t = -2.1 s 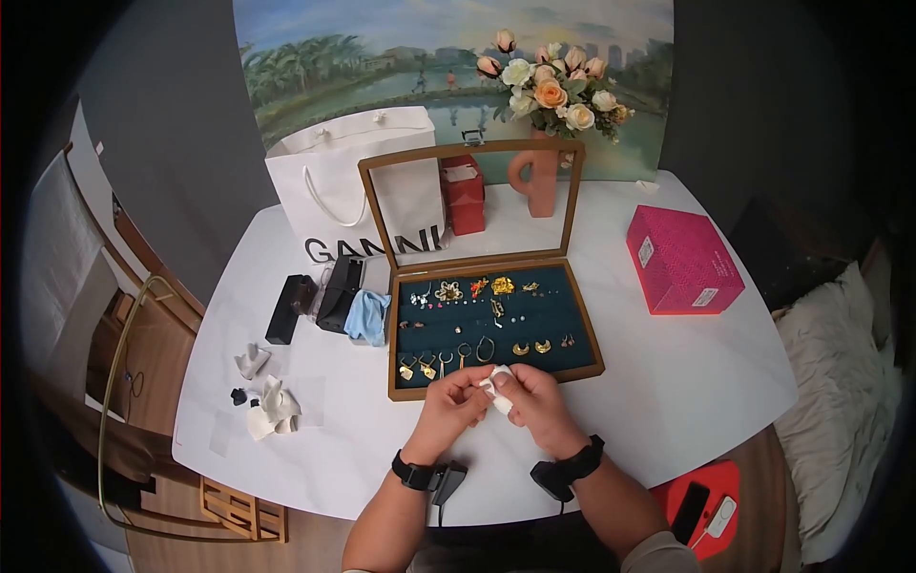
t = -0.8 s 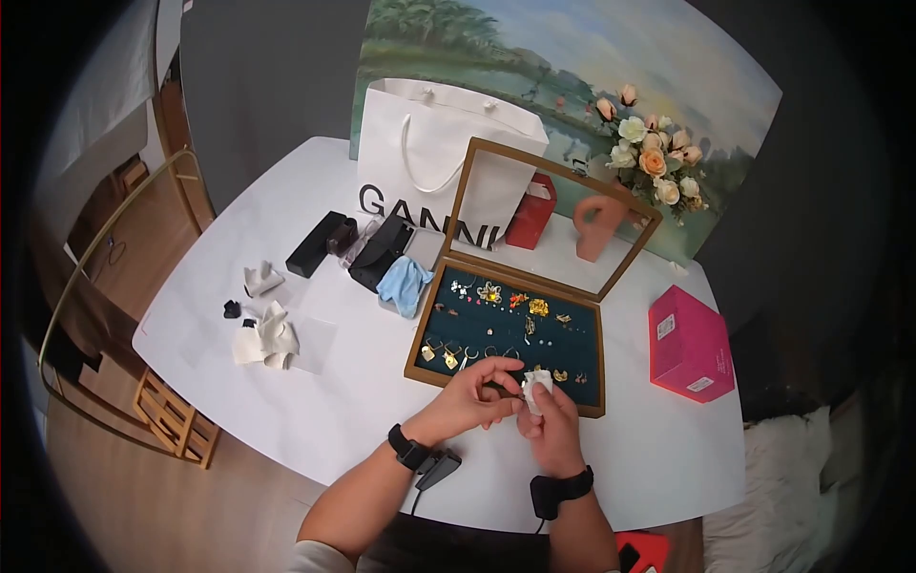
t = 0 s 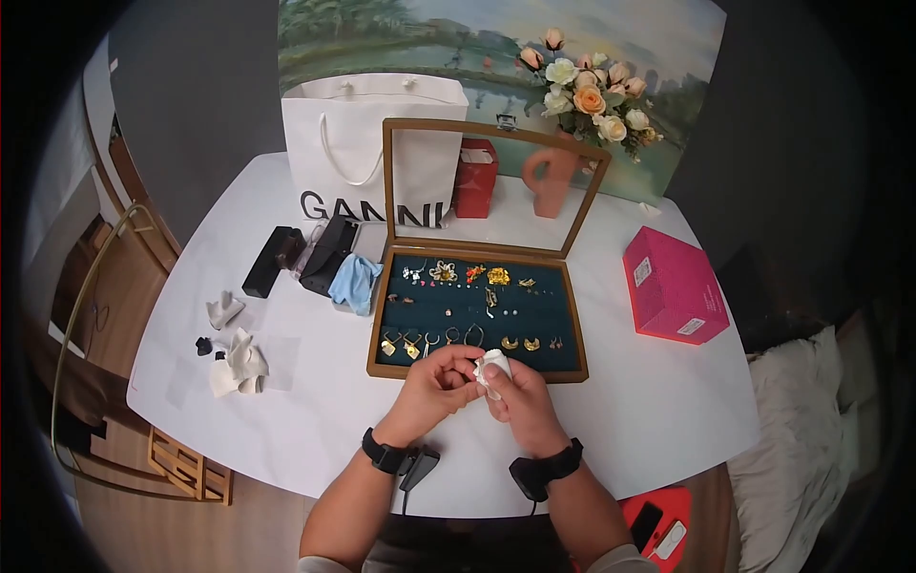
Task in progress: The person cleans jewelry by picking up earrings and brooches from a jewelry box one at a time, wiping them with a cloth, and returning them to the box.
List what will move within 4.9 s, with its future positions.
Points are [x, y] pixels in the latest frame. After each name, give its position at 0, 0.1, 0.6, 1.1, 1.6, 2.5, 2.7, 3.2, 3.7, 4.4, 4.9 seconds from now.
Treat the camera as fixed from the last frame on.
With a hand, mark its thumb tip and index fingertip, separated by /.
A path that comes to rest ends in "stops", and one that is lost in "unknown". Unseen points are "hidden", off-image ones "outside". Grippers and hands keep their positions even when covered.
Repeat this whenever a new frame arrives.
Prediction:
white polishing cloth: [492, 370] [494, 368] [544, 349] [582, 346] [587, 348] [585, 349] [584, 349] [548, 363] [506, 361] [511, 371] [510, 374]
thin gold hoop earring: [477, 370] [478, 366] [455, 358] [477, 343] [484, 346] [496, 350] [489, 346] stops
thin gold hoop earring: [474, 337] [474, 337] [474, 337] [474, 337] [474, 337] [474, 337] [474, 340] [507, 352] [487, 370] hidden hidden
left hand: [484, 387]/[484, 355] [481, 384]/[479, 354] [449, 354]/[456, 337] [485, 342]/[481, 341] [509, 335]/[507, 330] [486, 354]/[483, 350] [481, 354]/[478, 347] [516, 368]/[513, 365] [495, 381]/[492, 372] [505, 388]/[498, 345] [510, 396]/[512, 355]
right hand: [492, 367]/[478, 374] [493, 367]/[479, 374] [544, 343]/[531, 347] [582, 342]/[572, 348] [588, 344]/[581, 356] [585, 346]/[578, 356] [584, 346]/[577, 360] [560, 356]/[550, 376] [513, 361]/[505, 376] [514, 367]/[507, 382] [514, 370]/[504, 378]

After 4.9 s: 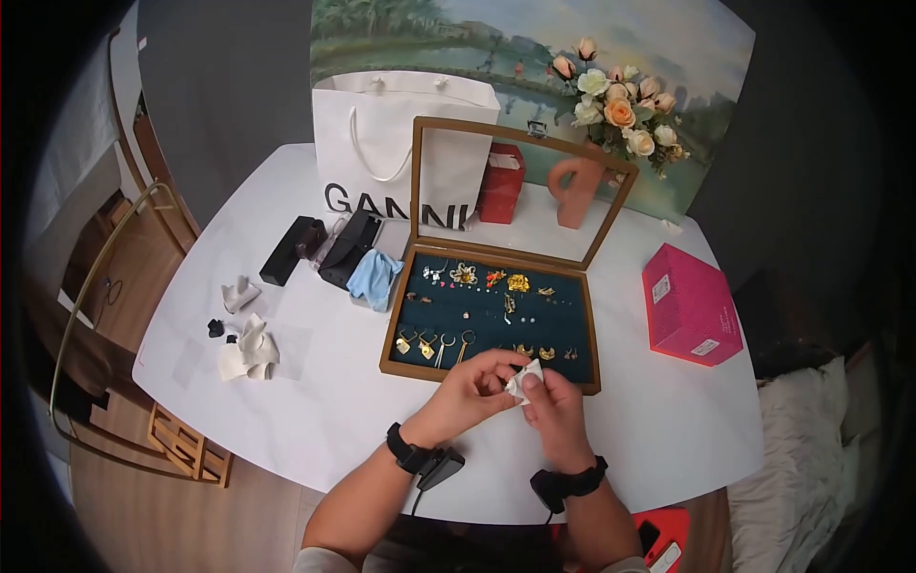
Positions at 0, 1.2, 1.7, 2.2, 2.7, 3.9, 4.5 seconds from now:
white polishing cloth: [524, 381] [527, 380] [531, 380] [527, 381] [548, 362] [530, 368] [514, 381]
thin gold hoop earring: hidden hidden hidden hidden [509, 365] [502, 370] [491, 355]
left hand: [522, 403]/[528, 363] [520, 399]/[526, 371] [523, 406]/[532, 367] [526, 400]/[528, 369] [500, 355]/[518, 365] [490, 354]/[509, 367] [482, 340]/[492, 344]
right hand: [528, 377]/[518, 385] [537, 372]/[522, 387] [542, 369]/[526, 385] [538, 371]/[523, 387] [560, 364]/[542, 376] [530, 378]/[536, 366] [523, 382]/[520, 392]

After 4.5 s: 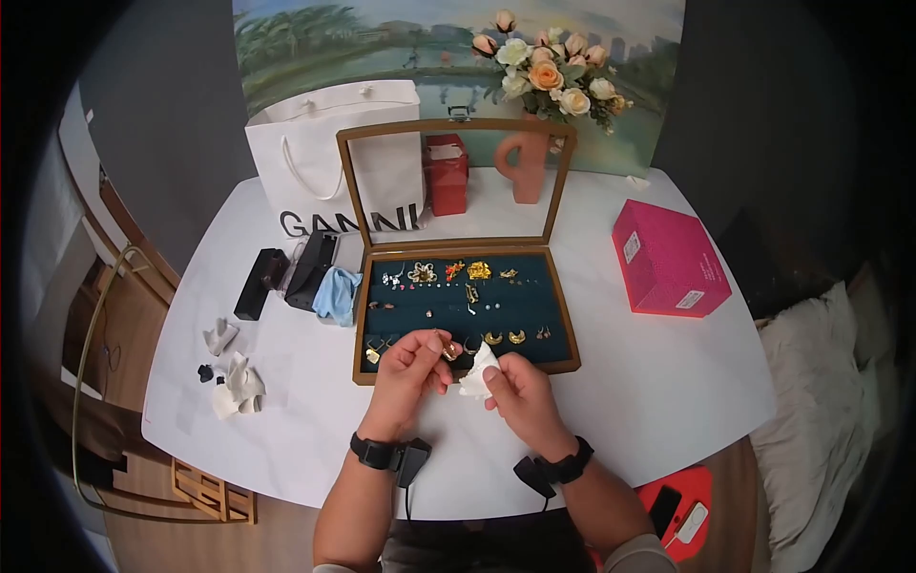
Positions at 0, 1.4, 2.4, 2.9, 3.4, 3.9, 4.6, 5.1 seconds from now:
white polishing cloth: [479, 372] [515, 350] [531, 340] [550, 329] [538, 331] [495, 378] [495, 376] [498, 360]
thin gold hoop earring: [448, 351] [433, 336] [457, 348] stops
chunky gold crescent earring: [492, 340] [492, 340] [492, 340] [494, 340] [491, 325] [475, 364] [468, 355] [474, 369]
left hand: [436, 337]/[450, 340] [415, 329]/[437, 333] [466, 354]/[454, 343] [494, 351]/[491, 338] [502, 329]/[496, 330] [464, 356]/[474, 364] [451, 349]/[460, 359] [462, 363]/[469, 367]
right hand: [487, 372]/[488, 382] [526, 343]/[521, 355] [544, 335]/[540, 347] [565, 325]/[553, 335] [552, 332]/[543, 330] [513, 358]/[493, 340] [512, 368]/[496, 341] [503, 367]/[514, 317]

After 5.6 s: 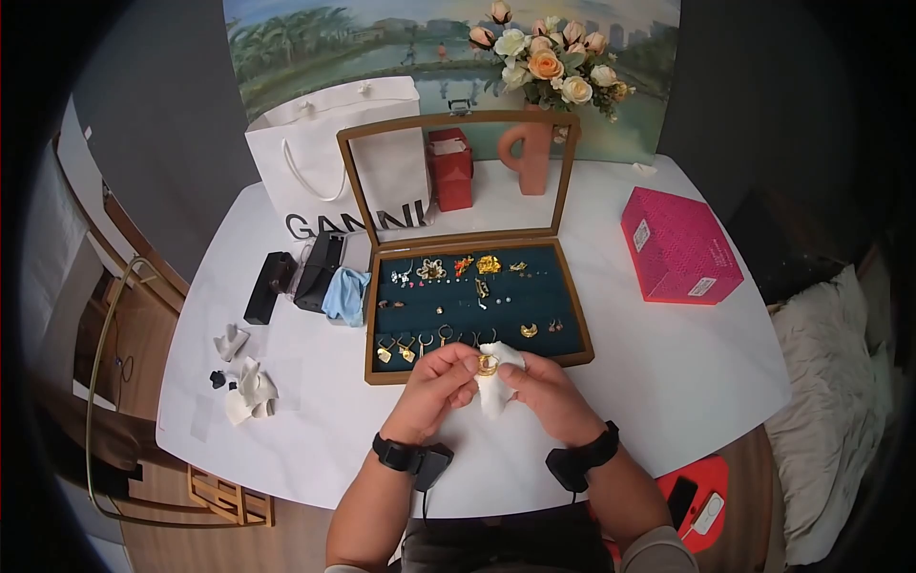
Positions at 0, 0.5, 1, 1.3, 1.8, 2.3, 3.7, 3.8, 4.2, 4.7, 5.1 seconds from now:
white polishing cloth: [498, 377] [507, 363] [505, 358] [498, 374] [498, 373] [497, 369] [505, 357] [507, 357] [509, 363] [512, 367] [518, 360]
left hand: [473, 357]/[480, 362] [485, 358]/[486, 356] [489, 368]/[487, 363] [492, 375]/[494, 368] [492, 371]/[496, 371] [494, 372]/[496, 371] [500, 371]/[506, 372] [498, 370]/[505, 372] [495, 372]/[503, 374] [496, 373]/[504, 350] [502, 374]/[504, 372]
right hand: [505, 366]/[487, 366] [513, 360]/[512, 376] [519, 362]/[503, 357] [507, 364]/[501, 350] [505, 366]/[507, 363] [510, 360]/[514, 369] [518, 353]/[513, 376] [511, 358]/[511, 380] [522, 351]/[513, 375] [511, 359]/[502, 370] [517, 356]/[517, 364]

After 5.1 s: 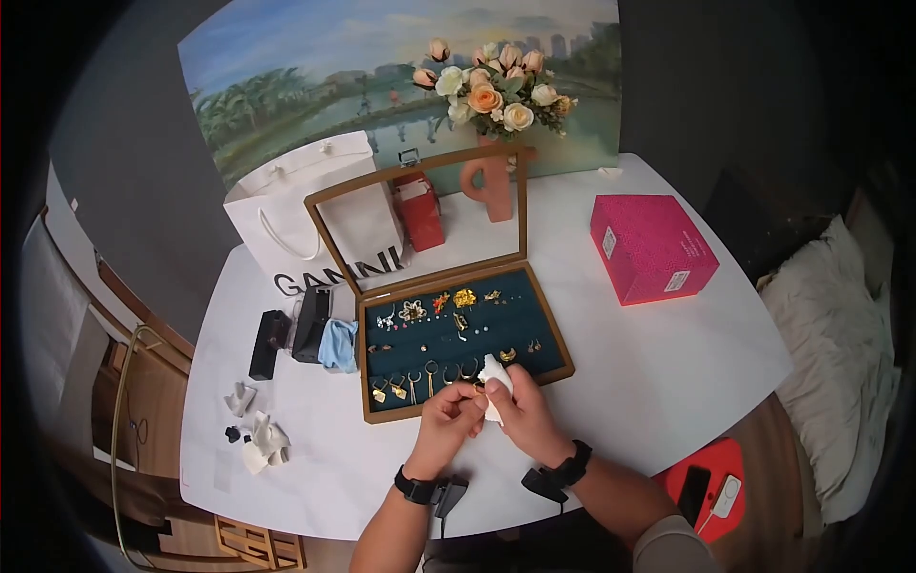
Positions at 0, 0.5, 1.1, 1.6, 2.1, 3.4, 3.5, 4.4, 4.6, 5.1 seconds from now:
white polishing cloth: [495, 385] [509, 377] [472, 391] [479, 387] [481, 386] [483, 394] [485, 390] [492, 377] stops
chunky gold crescent earring: [479, 388] [491, 400] [483, 400] hidden hidden [474, 418] [477, 414] [472, 396] stops
left hand: [482, 400]/[485, 398] [485, 403]/[489, 409] [473, 401]/[475, 401] [470, 400]/[474, 396] [469, 396]/[473, 398] [470, 407]/[471, 417] [470, 406]/[472, 414] [478, 405]/[476, 408] [472, 400]/[471, 405] [471, 396]/[473, 398]
right hand: [492, 383]/[496, 389] [517, 362]/[508, 378] [487, 388]/[480, 372] [484, 390]/[495, 394] [485, 390]/[506, 392] [479, 396]/[482, 417] [482, 388]/[483, 412] [493, 379]/[488, 401] [485, 386]/[482, 406] [487, 385]/[484, 406]

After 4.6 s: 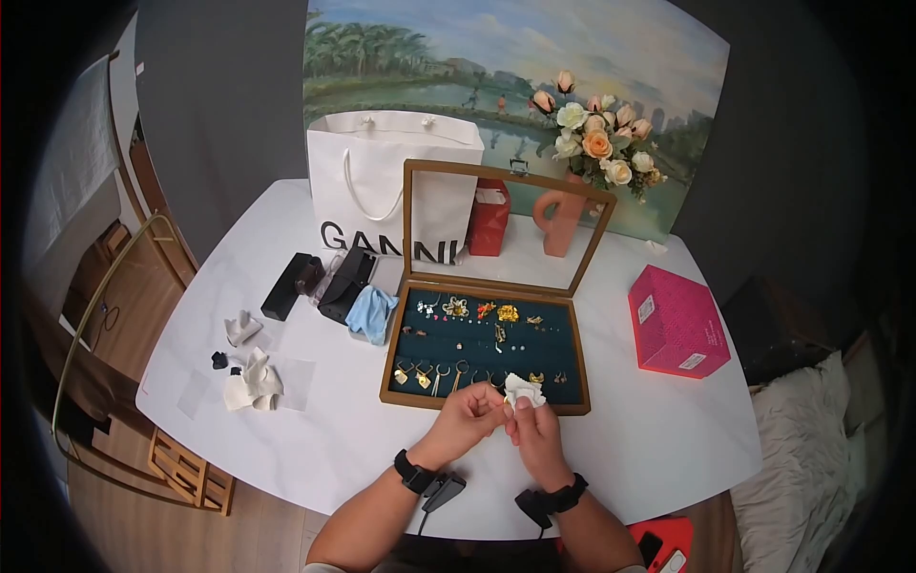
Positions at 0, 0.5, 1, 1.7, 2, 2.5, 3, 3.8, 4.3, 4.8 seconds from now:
white polishing cloth: [524, 391] [524, 397] [527, 393] [523, 396] [525, 394] [529, 388] [529, 393] [521, 400] [521, 402] [513, 408]
left hand: [512, 407]/[509, 412] [508, 404]/[507, 406] [512, 411]/[509, 408] [510, 405]/[507, 406] [514, 409]/[511, 412] [503, 401]/[506, 401] [504, 401]/[510, 402] [503, 397]/[507, 408] [504, 401]/[508, 398] [499, 400]/[506, 392]

